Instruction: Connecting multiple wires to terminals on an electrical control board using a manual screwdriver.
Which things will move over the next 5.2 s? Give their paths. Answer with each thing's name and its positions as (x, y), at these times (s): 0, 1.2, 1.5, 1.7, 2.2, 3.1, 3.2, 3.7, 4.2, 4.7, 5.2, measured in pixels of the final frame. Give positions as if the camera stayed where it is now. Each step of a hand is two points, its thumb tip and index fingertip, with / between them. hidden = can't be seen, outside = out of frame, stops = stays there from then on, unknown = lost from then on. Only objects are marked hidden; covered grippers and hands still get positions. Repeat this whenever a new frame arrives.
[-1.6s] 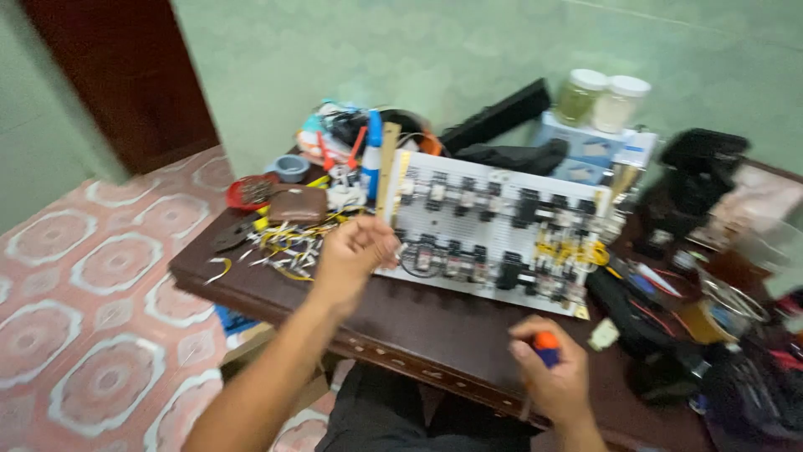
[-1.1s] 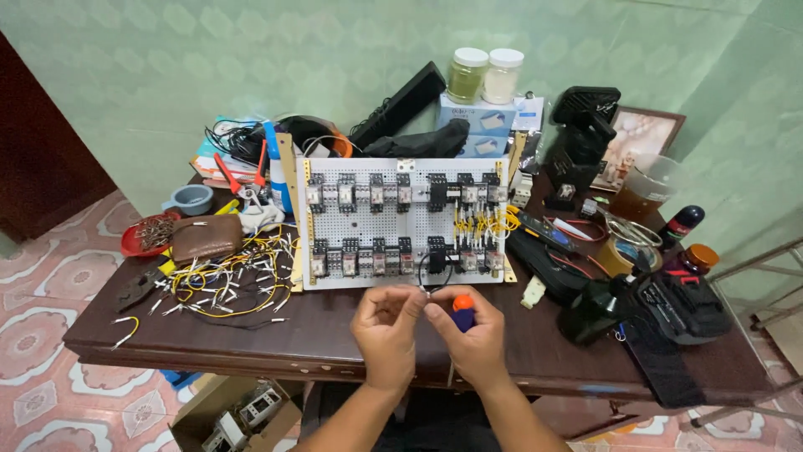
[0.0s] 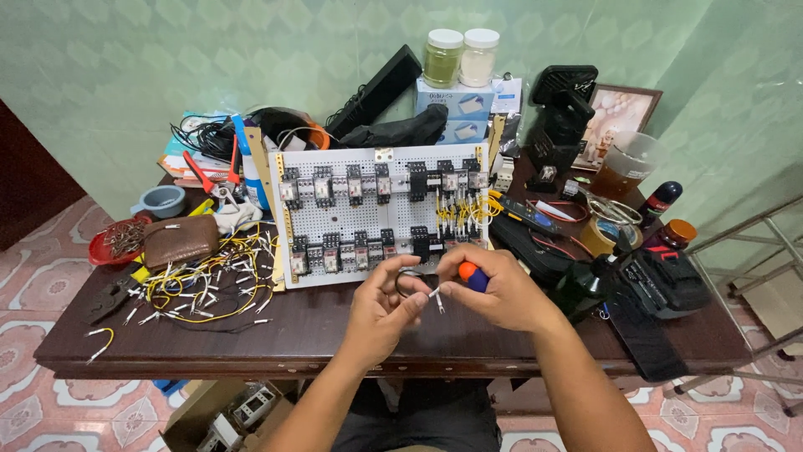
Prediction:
orange and blue screwdriver: (474, 277) (481, 288) (479, 300) (468, 306) (468, 309) (455, 318) (453, 318) (456, 312) (485, 337) stops
short black wire with white ends: (420, 281) (421, 274) (421, 270) (426, 268) (423, 288) (442, 271) (437, 269) (422, 243) (432, 214) (435, 208) (434, 207)
left hand: (426, 295)/(418, 260) (415, 287)/(406, 268) (411, 280)/(402, 269) (425, 280)/(411, 269) (421, 280)/(423, 273) (423, 286)/(422, 283) (418, 281)/(418, 278) (418, 230)/(420, 224) (426, 207)/(425, 203) (433, 211)/(428, 202) (434, 210)/(431, 213)
right hand: (441, 285)/(440, 275) (444, 284)/(448, 271) (442, 293)/(446, 277) (432, 301)/(446, 261) (428, 309)/(437, 282) (431, 298)/(437, 306) (426, 299)/(427, 303) (431, 293)/(429, 289) (472, 293)/(466, 288) (469, 301)/(465, 294) (467, 302)/(463, 295)

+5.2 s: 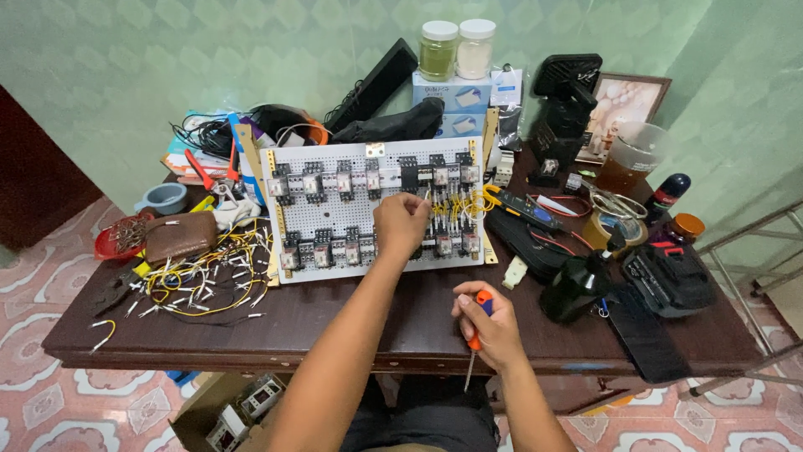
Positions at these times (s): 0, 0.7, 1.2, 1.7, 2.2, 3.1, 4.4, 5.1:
orange and blue screwdriver: (476, 339) (473, 337) (496, 270) (447, 186) (434, 185) (429, 181) (428, 172) (423, 176)
right hand: (459, 297)/(456, 290) (464, 292)/(458, 295) (495, 255)/(495, 245) (440, 184)/(429, 179) (431, 185)/(422, 182) (427, 189)/(421, 175) (434, 178)/(437, 180) (424, 181)/(430, 181)

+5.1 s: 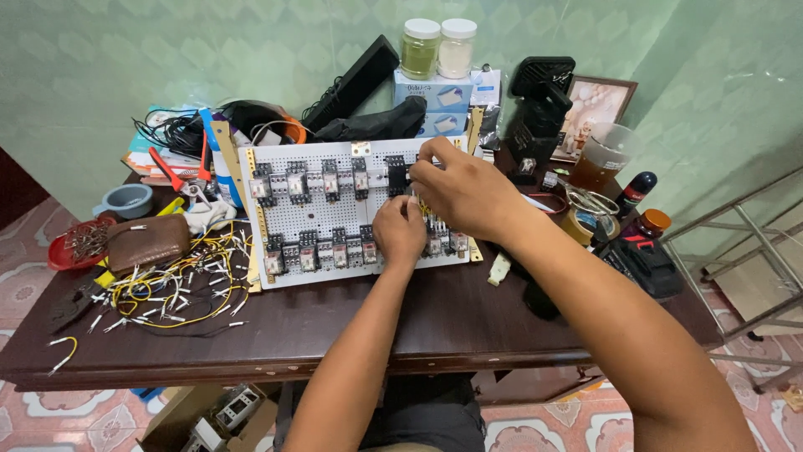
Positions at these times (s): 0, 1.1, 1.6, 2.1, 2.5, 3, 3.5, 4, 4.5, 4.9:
orange and blue screwdriver: (419, 177) (420, 182) (418, 180) (421, 183) (422, 185) (422, 191) (426, 208) (441, 246) (435, 251) (430, 248)
left hand: (412, 201)/(416, 206) (409, 202)/(414, 202) (412, 201)/(416, 204) (414, 204)/(413, 202) (414, 216)/(411, 215) (404, 215)/(403, 217) (408, 212)/(410, 215) stops
right hand: (419, 182)/(426, 183) (423, 187)/(429, 175) (425, 191)/(427, 188) (421, 191)/(432, 188) (422, 194)/(430, 186) (425, 196)/(428, 183) (436, 205)/(439, 205) (441, 260)/(446, 252) (435, 263)/(438, 256) (423, 257)/(433, 247)

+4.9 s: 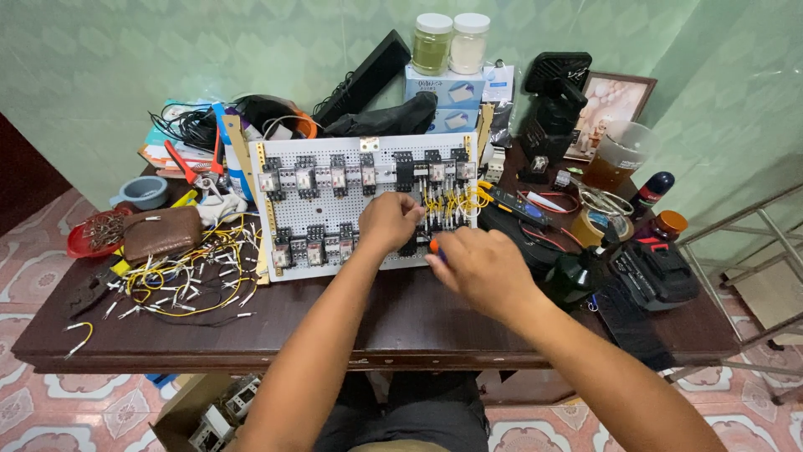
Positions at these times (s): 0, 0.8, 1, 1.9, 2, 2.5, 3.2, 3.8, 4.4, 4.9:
orange and blue screwdriver: (435, 247) (436, 236) (441, 232) (439, 237) (438, 244) (445, 241) (445, 241) (447, 244) (458, 225) (444, 240)
right hand: (428, 256)/(438, 246) (439, 254)/(435, 247) (440, 246)/(442, 245) (446, 254)/(430, 247) (444, 256)/(421, 247) (444, 257)/(436, 248) (447, 250)/(430, 245) (445, 255)/(432, 251) (459, 234)/(456, 231) (447, 253)/(442, 247)

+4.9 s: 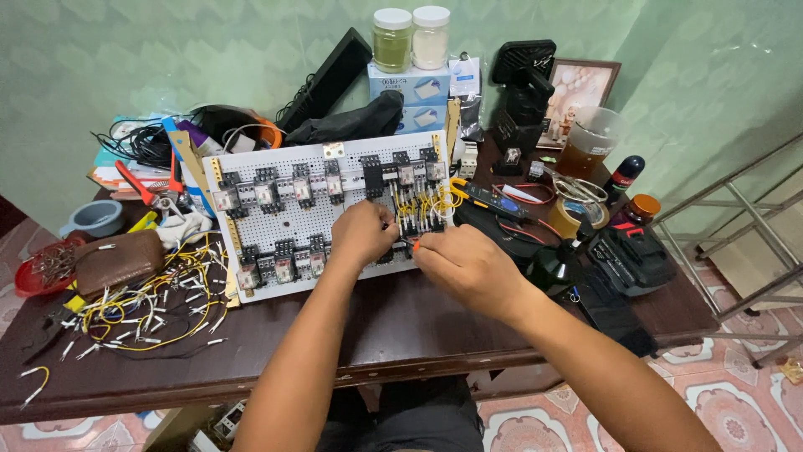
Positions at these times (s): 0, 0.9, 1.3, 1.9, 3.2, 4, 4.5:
orange and blue screwdriver: (417, 247) (408, 255) (405, 246) (405, 247) (406, 259) (465, 321) (466, 322)
left hand: (395, 227)/(392, 229) (394, 227)/(391, 227) (395, 228)/(392, 231) (393, 228)/(392, 231) (392, 223)/(391, 226) (391, 208)/(392, 214) (389, 208)/(381, 233)
right hand: (421, 260)/(415, 255) (411, 277)/(404, 269) (416, 266)/(406, 249) (410, 269)/(407, 258) (405, 265)/(417, 262) (477, 304)/(480, 312) (481, 303)/(482, 312)

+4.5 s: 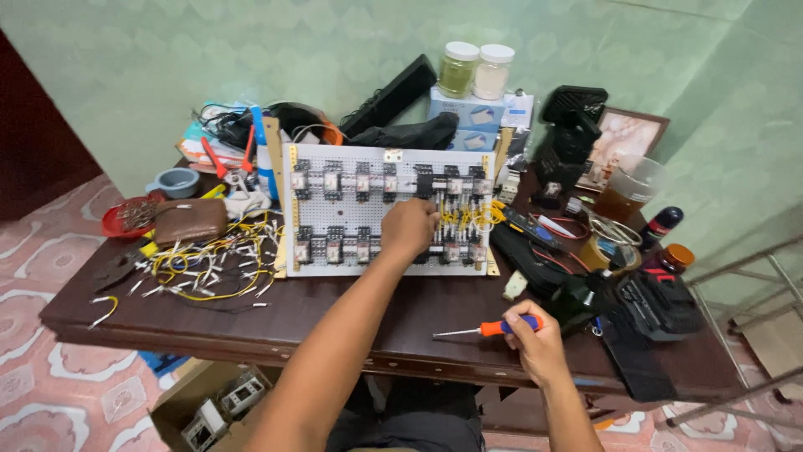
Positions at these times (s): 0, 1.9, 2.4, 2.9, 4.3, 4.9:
orange and blue screwdriver: (492, 329) hidden (505, 324) (478, 322) (507, 309) (469, 311)
short black wire with white ends: hidden (137, 261) (137, 222) (342, 261) (425, 265) (425, 301)
left hand: (437, 211)/(427, 232) (134, 264)/(125, 254) (116, 241)/(117, 231) (327, 254)/(334, 234) (404, 284)/(406, 267) (421, 312)/(428, 288)

